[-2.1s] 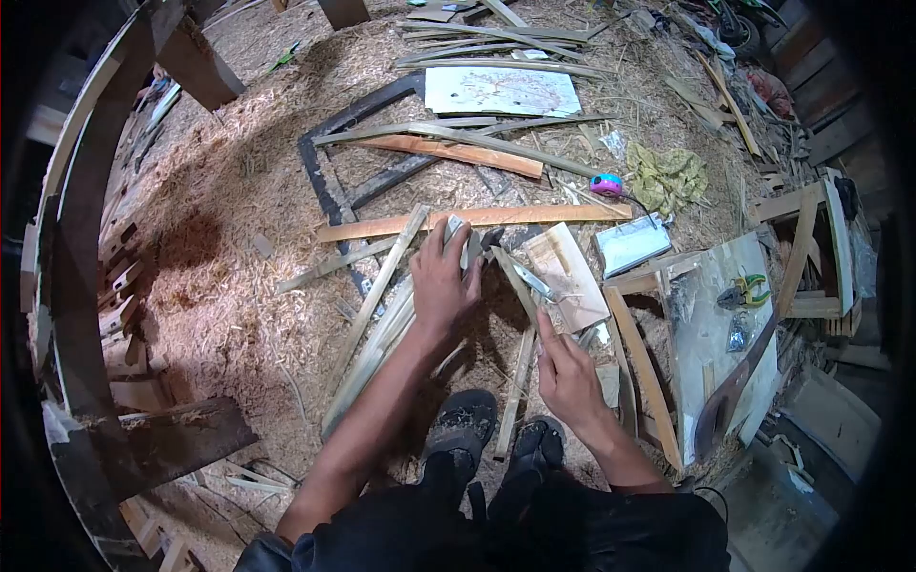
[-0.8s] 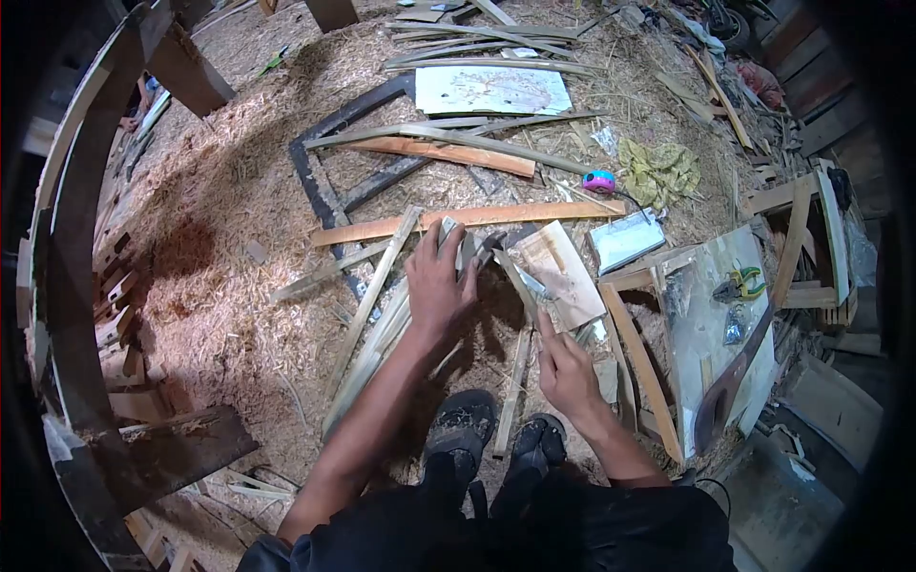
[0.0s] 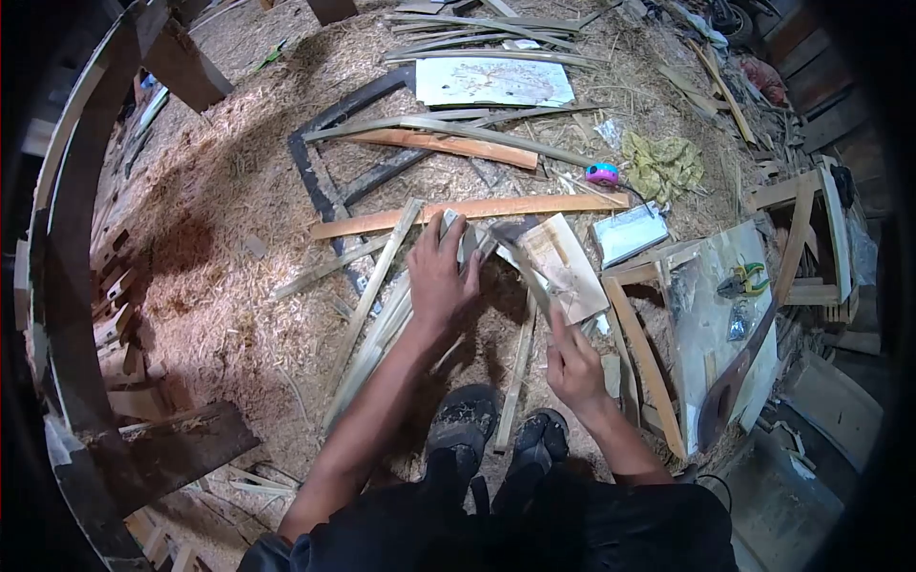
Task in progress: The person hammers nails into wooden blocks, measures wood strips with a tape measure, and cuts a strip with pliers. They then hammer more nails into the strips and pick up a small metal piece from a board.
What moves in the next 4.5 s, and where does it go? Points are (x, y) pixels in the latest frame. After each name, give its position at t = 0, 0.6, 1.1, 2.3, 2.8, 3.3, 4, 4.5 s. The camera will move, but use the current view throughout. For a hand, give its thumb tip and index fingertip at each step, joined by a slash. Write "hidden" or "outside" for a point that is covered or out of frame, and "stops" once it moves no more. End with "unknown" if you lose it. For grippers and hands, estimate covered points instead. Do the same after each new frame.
wooden-handled hammer: (532, 280) (532, 284) (529, 287) (532, 282) (521, 287) (527, 281) (524, 282) (545, 250)
panel of wooden slats nailed to blocks: (391, 319) (391, 318) (391, 317) (390, 317) (390, 316) (392, 315) (392, 317) (409, 313)
left hand: (472, 256)/(459, 221) (473, 253)/(461, 216) (473, 253)/(460, 217) (475, 255)/(461, 218) (473, 255)/(462, 218) (474, 251)/(462, 214) (474, 253)/(446, 210) (474, 287)/(427, 218)
right hand: (555, 346)/(554, 303) (551, 347)/(553, 305) (550, 346)/(548, 303) (553, 343)/(553, 303) (548, 345)/(542, 303) (555, 341)/(548, 299) (552, 345)/(547, 303) (561, 302)/(568, 259)

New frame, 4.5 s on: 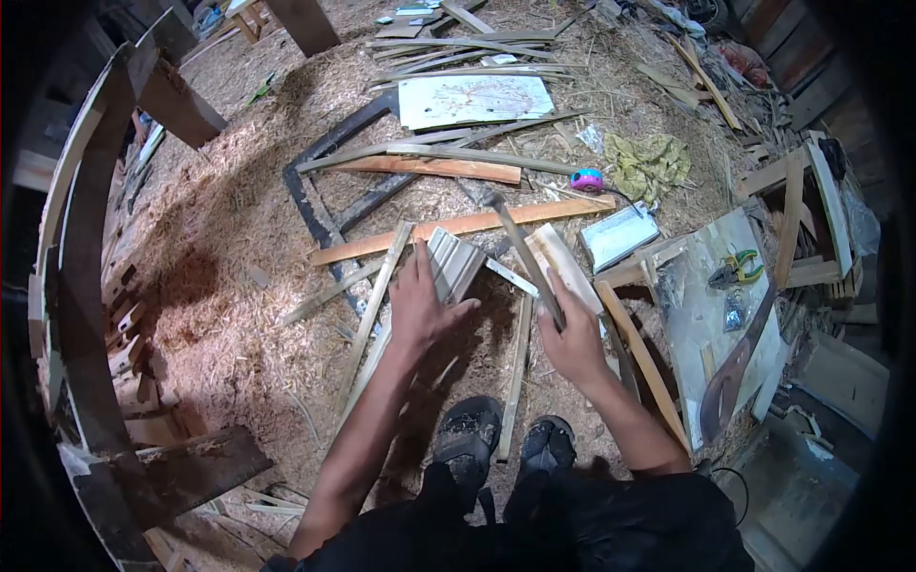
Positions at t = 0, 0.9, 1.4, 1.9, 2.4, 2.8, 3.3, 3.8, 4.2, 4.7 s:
wooden-handled hammer: (530, 262) (550, 235) stops
panel of wooden slats nailed to blocks: (405, 332) (408, 331) (395, 351) (411, 353) (412, 321) (432, 269) (446, 280) stops
left hand: (466, 303)/(416, 240) (444, 264)/(410, 222) (410, 278)/(418, 281) (398, 307)/(420, 312) (424, 303)/(429, 285) (429, 218)/(436, 209) (447, 317)/(447, 307) (453, 325)/(456, 317) (469, 354)/(470, 345) (471, 355)/(473, 351)
right hand: (548, 310)/(552, 268) (528, 256)/(534, 239) (523, 265)/(523, 246) (523, 261)/(526, 247) (484, 271)/(496, 247) (456, 331)/(448, 320) (472, 336)/(468, 333) (476, 335)/(471, 344) (489, 375)/(496, 376) (487, 372)/(488, 376)

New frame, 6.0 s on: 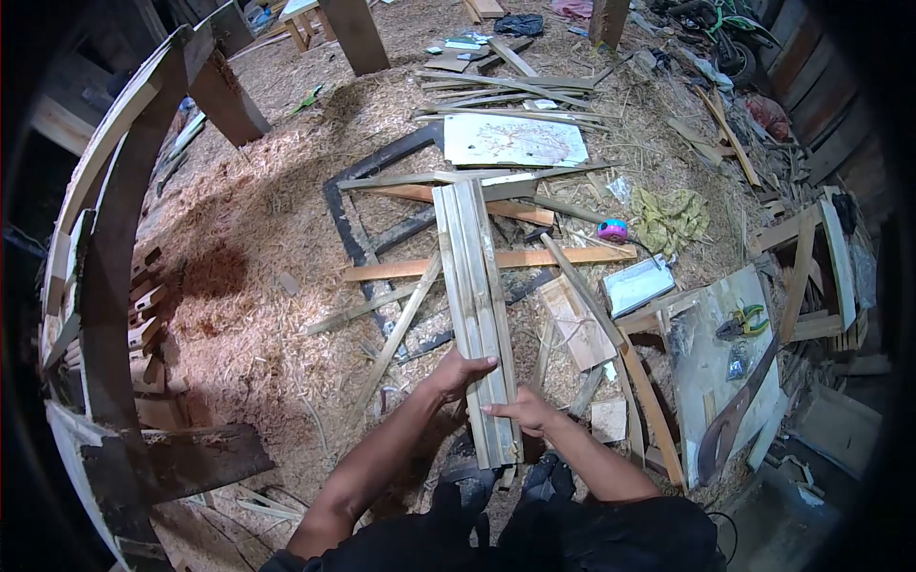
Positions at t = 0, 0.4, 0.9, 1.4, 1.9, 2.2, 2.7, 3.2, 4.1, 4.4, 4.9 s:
panel of wooden slats nailed to blocks: (477, 315) (475, 314) (461, 296) (433, 309) (435, 350) (436, 348) (433, 359) (427, 353) stops
left hand: (497, 360)/(502, 342) (495, 359)/(501, 341) (487, 347)/(487, 332) (441, 361)/(446, 340) (418, 350)/(415, 354) (428, 273)/(436, 282) (437, 293)/(423, 278) (520, 263)/(521, 241) (551, 231)/(544, 226) (535, 176)/(528, 174) (522, 154)/(514, 148)
right hand: (485, 410)/(478, 399) (484, 417)/(473, 404) (486, 407)/(479, 398) (467, 399)/(467, 388) (526, 273)/(551, 236) (526, 244)/(535, 235) (534, 275)/(549, 254) (571, 290)/(576, 278) (574, 252)/(580, 249) (571, 204)/(573, 202) (579, 138)/(582, 138)

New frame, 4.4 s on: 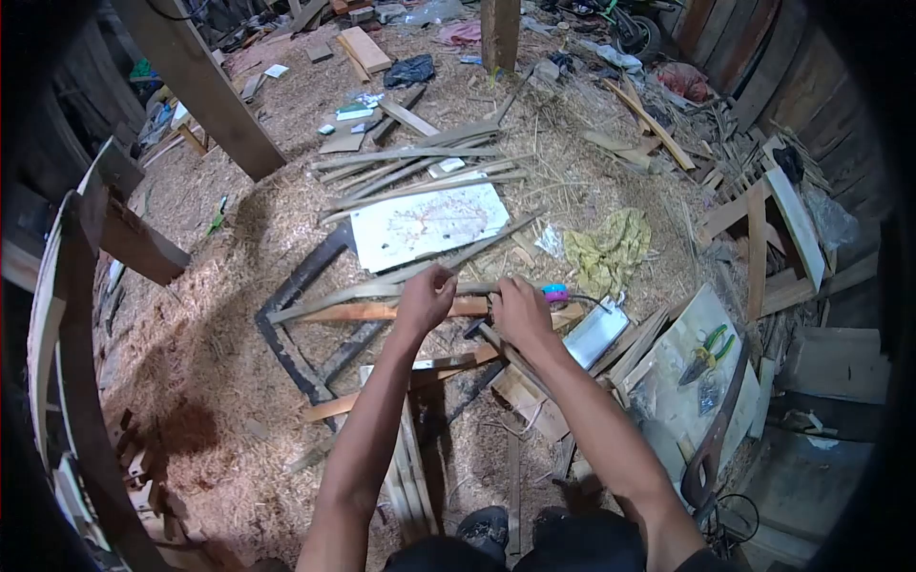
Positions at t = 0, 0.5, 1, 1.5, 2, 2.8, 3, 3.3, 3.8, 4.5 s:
pink and blue tape measure: (554, 295) (554, 295) (554, 295) (554, 295) (554, 295) (554, 295) (546, 294) (533, 293) (476, 268) (578, 262)
long pale wood strip: (422, 190) (422, 190) (426, 187) (424, 188) (417, 193) (433, 284) (456, 279) (434, 286) stops
thin brownish wood strip: hidden (423, 182) (423, 182) (423, 186) (419, 192) (437, 202) stops
left hand: (455, 279)/(448, 275) (436, 252)/(427, 244) (396, 203)/(387, 195) (390, 202)/(383, 198) (373, 208)/(370, 199) (382, 300)/(380, 287) (442, 279)/(439, 273) (505, 281)/(505, 277) (460, 271)/(465, 275) (323, 299)/(319, 308)
right hand: (500, 297)/(502, 293) (494, 214)/(496, 211) (461, 188)/(458, 179) (452, 177)/(460, 177) (471, 190)/(475, 179) (494, 276)/(498, 260) (532, 286)/(536, 270) (534, 302)/(538, 287) (477, 279)/(483, 260) (568, 275)/(567, 258)

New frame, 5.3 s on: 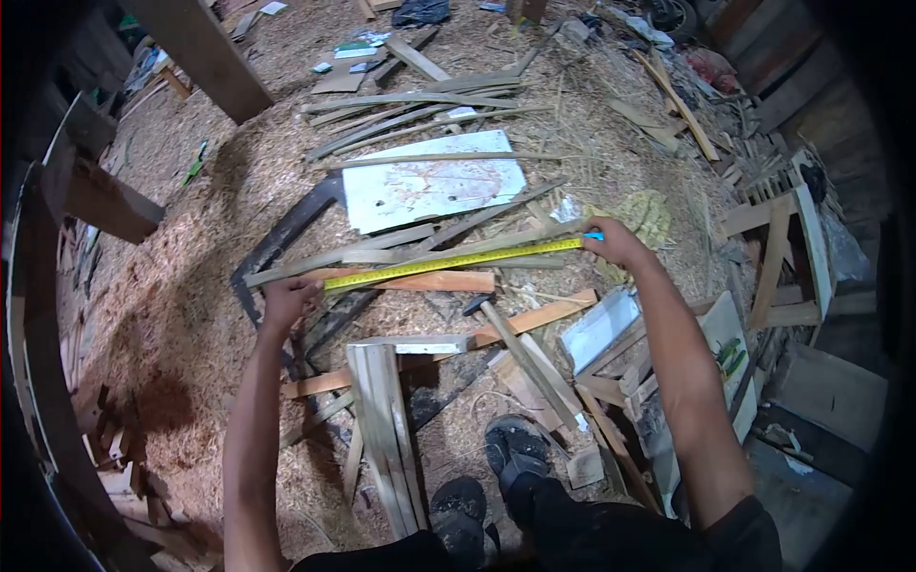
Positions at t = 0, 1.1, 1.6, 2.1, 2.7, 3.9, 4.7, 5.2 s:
pink and blue tape measure: (593, 237) (588, 234) (492, 254) (539, 287) (551, 287) stops
long pale wood strip: (444, 255) (444, 255) (444, 255) (444, 255) (444, 255) (444, 255) (411, 269) (414, 266)
left hand: (321, 283)/(319, 287) (290, 274)/(289, 266) (471, 254)/(468, 247) (490, 290)/(488, 282) (702, 355)/(708, 344) (707, 416)/(721, 400) (334, 315)/(320, 300) (326, 297)/(328, 284)
right hand: (583, 243)/(584, 232) (581, 235)/(585, 228) (478, 260)/(489, 249) (531, 292)/(545, 275) (722, 364)/(722, 358) (727, 400)/(721, 400) (470, 281)/(476, 275) (476, 263)/(479, 253)

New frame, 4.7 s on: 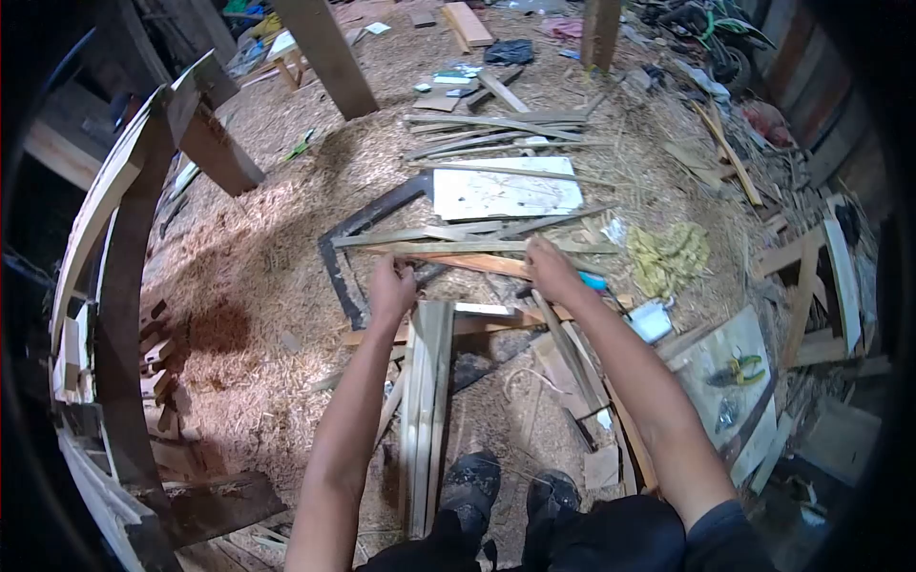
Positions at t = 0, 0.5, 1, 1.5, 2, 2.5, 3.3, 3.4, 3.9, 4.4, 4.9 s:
wooden-handled hammer: (561, 342) (561, 342) (561, 342) (561, 342) (561, 342) (561, 342) (561, 342) (561, 342) (563, 342) (558, 322) (561, 319)
long pale wood strip: (479, 247) (483, 251) (497, 254) (534, 324) (522, 418) (535, 451) stops
small metal nail: hidden hidden hidden hidden hidden hidden (556, 377) (555, 379) (540, 349) (550, 346) (541, 337)
left hand: (409, 270)/(400, 258) (404, 261)/(408, 252) (445, 302)/(443, 320) (514, 390)/(512, 394) (534, 354)/(536, 359) (545, 386)/(537, 387) (555, 376)/(556, 375) (556, 377)/(555, 376) (543, 359)/(540, 350) (546, 352)/(549, 343) (541, 340)/(540, 326)
right hand: (526, 265)/(531, 261) (533, 254)/(536, 247) (519, 250)/(522, 240) (536, 269)/(536, 275) (519, 418)/(525, 415) (567, 369)/(570, 364) (563, 371)/(565, 365) (562, 373)/(563, 368) (572, 367)/(578, 354) (548, 373)/(564, 366) (547, 367)/(564, 362)

